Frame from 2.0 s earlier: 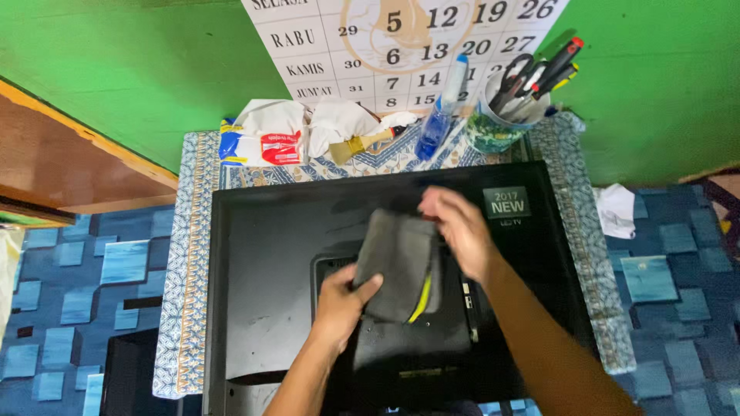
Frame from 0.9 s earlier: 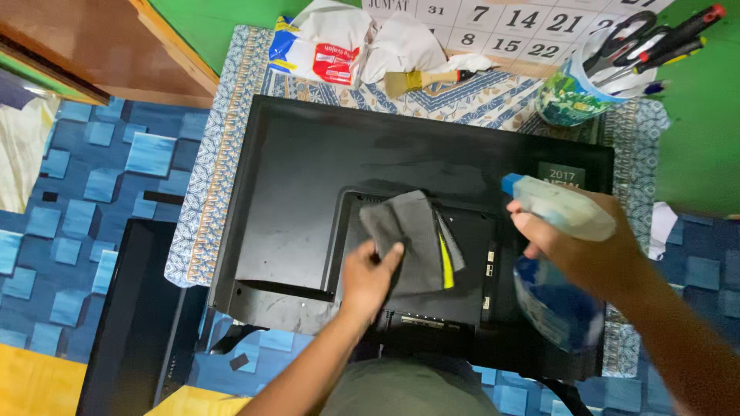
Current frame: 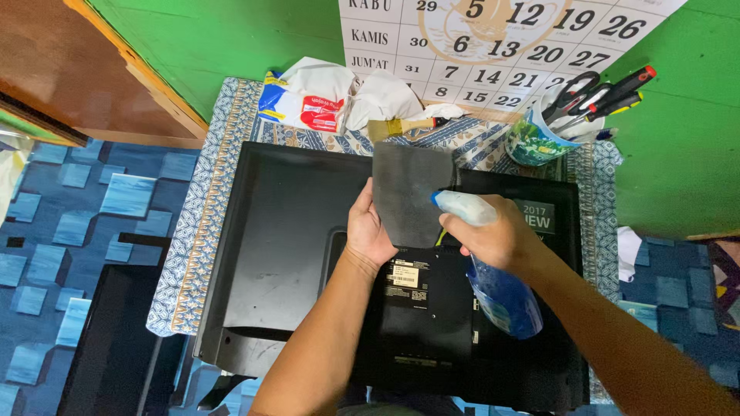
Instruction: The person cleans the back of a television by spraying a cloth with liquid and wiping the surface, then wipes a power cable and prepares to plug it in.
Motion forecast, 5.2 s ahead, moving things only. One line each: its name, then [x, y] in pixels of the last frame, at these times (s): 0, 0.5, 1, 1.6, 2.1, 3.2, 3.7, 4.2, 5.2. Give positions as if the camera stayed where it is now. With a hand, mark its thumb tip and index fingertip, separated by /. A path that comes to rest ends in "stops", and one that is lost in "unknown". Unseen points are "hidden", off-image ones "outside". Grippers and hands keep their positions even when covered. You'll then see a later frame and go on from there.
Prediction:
gray and yellow cleaning cloth: [413, 193] [408, 200] [402, 201] [402, 199] [403, 196] [328, 234] [328, 234] [367, 236] [537, 270]
blue spray bottle: [497, 272] [492, 277] [492, 282] [496, 278] [496, 277] [485, 113] [474, 106] [473, 114] [473, 114]
left hand: [370, 179]/[407, 173] [369, 188]/[407, 182] [370, 184]/[407, 179] [372, 190]/[403, 183] [372, 187]/[402, 181] [284, 226]/[320, 209] [283, 225]/[317, 210] [329, 225]/[360, 209] [376, 263]/[372, 244]
right hand: [442, 220]/[443, 217] [436, 230]/[440, 235] [434, 232]/[440, 234] [440, 228]/[444, 234] [438, 230]/[443, 236] [485, 95]/[508, 78] [501, 88]/[518, 85] unknown

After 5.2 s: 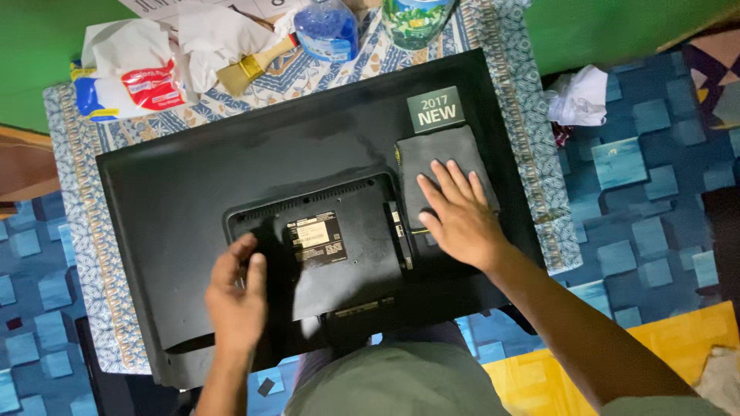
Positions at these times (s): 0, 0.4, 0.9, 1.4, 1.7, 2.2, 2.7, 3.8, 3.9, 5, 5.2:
gray and yellow cleaning cloth: [445, 179] [430, 173] [424, 205] [431, 196] [425, 226] [412, 225] [414, 236] [408, 112] [411, 104] [486, 110] [483, 94]
left hand: [260, 256]/[252, 237] [306, 265]/[289, 235] [360, 262]/[343, 224] [384, 266]/[365, 231] [381, 263]/[367, 233] [375, 261]/[367, 233] [375, 261]/[366, 232] [386, 267]/[378, 239] stops
right hand: [425, 209]/[423, 173] [407, 213]/[404, 174] [406, 231]/[401, 207] [413, 218]/[403, 193] [413, 256]/[410, 240] [399, 251]/[396, 233] [412, 266]/[406, 248] [392, 139]/[388, 108] [398, 114]/[400, 85] [488, 100]/[493, 102] [481, 83]/[487, 85]

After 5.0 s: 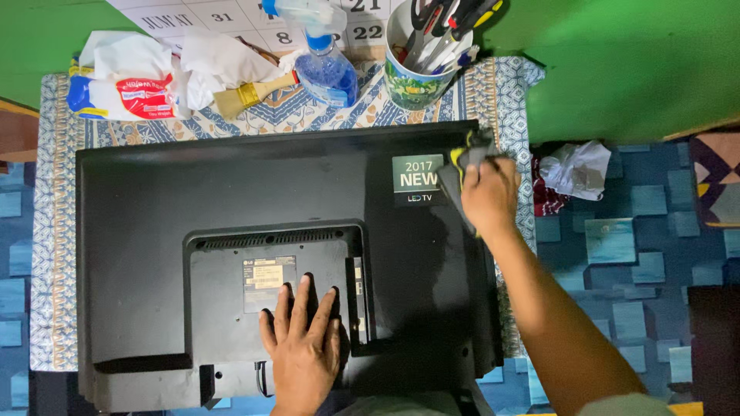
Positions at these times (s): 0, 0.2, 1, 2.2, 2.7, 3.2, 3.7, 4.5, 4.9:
gray and yellow cleaning cloth: [468, 173] [467, 157] [444, 178] [369, 170] [361, 153] [450, 136] [469, 205] [470, 249] [477, 319]
right hand: [471, 164]/[476, 166] [466, 147]/[473, 148] [424, 198]/[436, 163] [350, 199]/[343, 173] [338, 157]/[342, 136] [451, 123]/[460, 122] [474, 191]/[478, 189] [470, 245]/[478, 242] [467, 330]/[472, 309]

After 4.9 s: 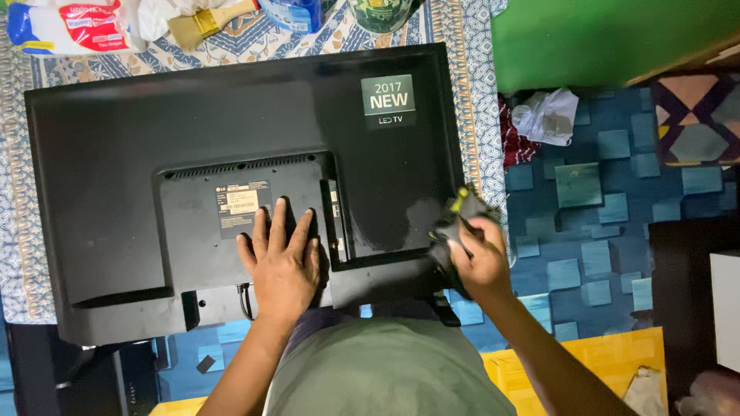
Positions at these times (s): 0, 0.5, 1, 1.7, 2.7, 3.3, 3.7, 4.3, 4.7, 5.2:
gray and yellow cleaning cloth: [460, 231] [434, 218] [420, 216] [345, 198] [378, 197] [381, 239] [372, 241] [429, 196] [387, 193] [394, 167]
left hand: [314, 243]/[309, 213] [314, 243]/[308, 213] [313, 241]/[307, 211] [316, 241]/[307, 210] [317, 241]/[306, 210] [312, 240]/[305, 210] [311, 240]/[303, 211] [356, 239]/[347, 222] [422, 255]/[413, 220] [338, 239]/[333, 220]
right hand: [451, 242]/[456, 223] [425, 240]/[420, 219] [412, 233]/[406, 215] [337, 196]/[338, 186] [380, 185]/[368, 182] [379, 254]/[377, 239] [376, 265]/[375, 247] [452, 184]/[438, 184] [423, 180]/[397, 186] [375, 213]/[375, 177]

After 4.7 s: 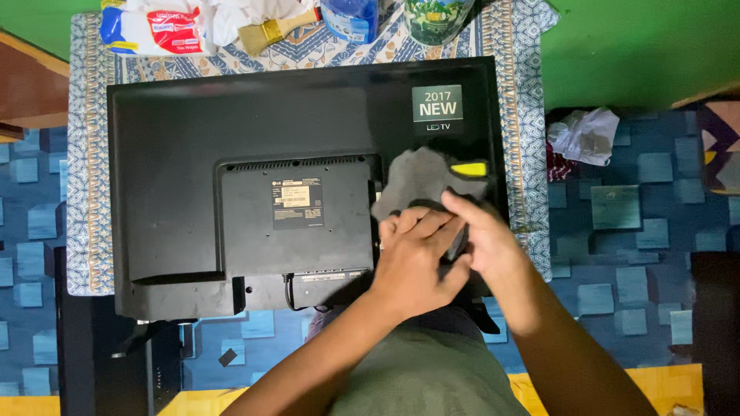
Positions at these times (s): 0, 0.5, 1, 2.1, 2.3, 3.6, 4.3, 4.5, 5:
gray and yellow cleaning cloth: [430, 196] [438, 172] [422, 196] [425, 166] [427, 205] [423, 214] [404, 240] [424, 236] [415, 241]
left hand: [463, 260]/[457, 224] [380, 236]/[376, 217] [348, 233]/[329, 201] [389, 319]/[405, 293] [403, 267]/[412, 247] [366, 230]/[349, 194] [358, 225]/[348, 194] stops
right hand: [466, 187]/[439, 191] [414, 216]/[418, 181] [408, 220]/[401, 193] [414, 190]/[405, 164] [418, 229]/[406, 205] [412, 239]/[422, 240] [387, 270]/[392, 245] [401, 267]/[408, 243] [385, 287]/[382, 240]

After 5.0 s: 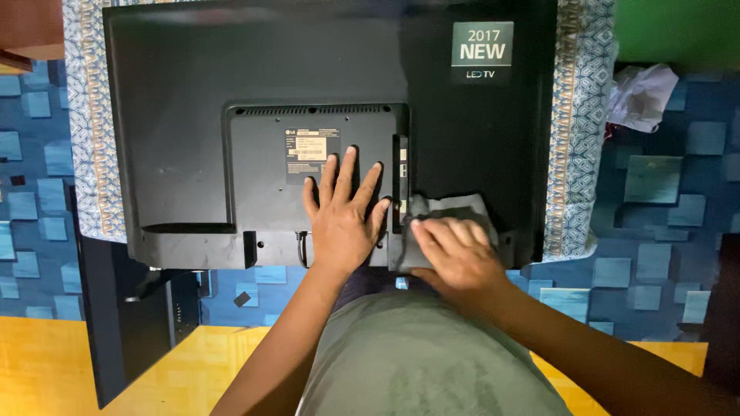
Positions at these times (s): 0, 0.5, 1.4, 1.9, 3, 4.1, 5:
gray and yellow cleaning cloth: [449, 229] [447, 231] [443, 234] [469, 232] [492, 228] [533, 193] [535, 184]
left hand: [386, 203]/[376, 167] [387, 204]/[378, 167] [387, 204]/[379, 168] [387, 202]/[378, 167] [389, 201]/[381, 166] [442, 283]/[454, 229] [444, 287]/[451, 230]
right hand: [409, 274]/[411, 224] [403, 253]/[419, 221] [412, 263]/[425, 223] [438, 274]/[442, 222] [466, 249]/[477, 224] [523, 207]/[542, 188] [523, 183]/[543, 172]

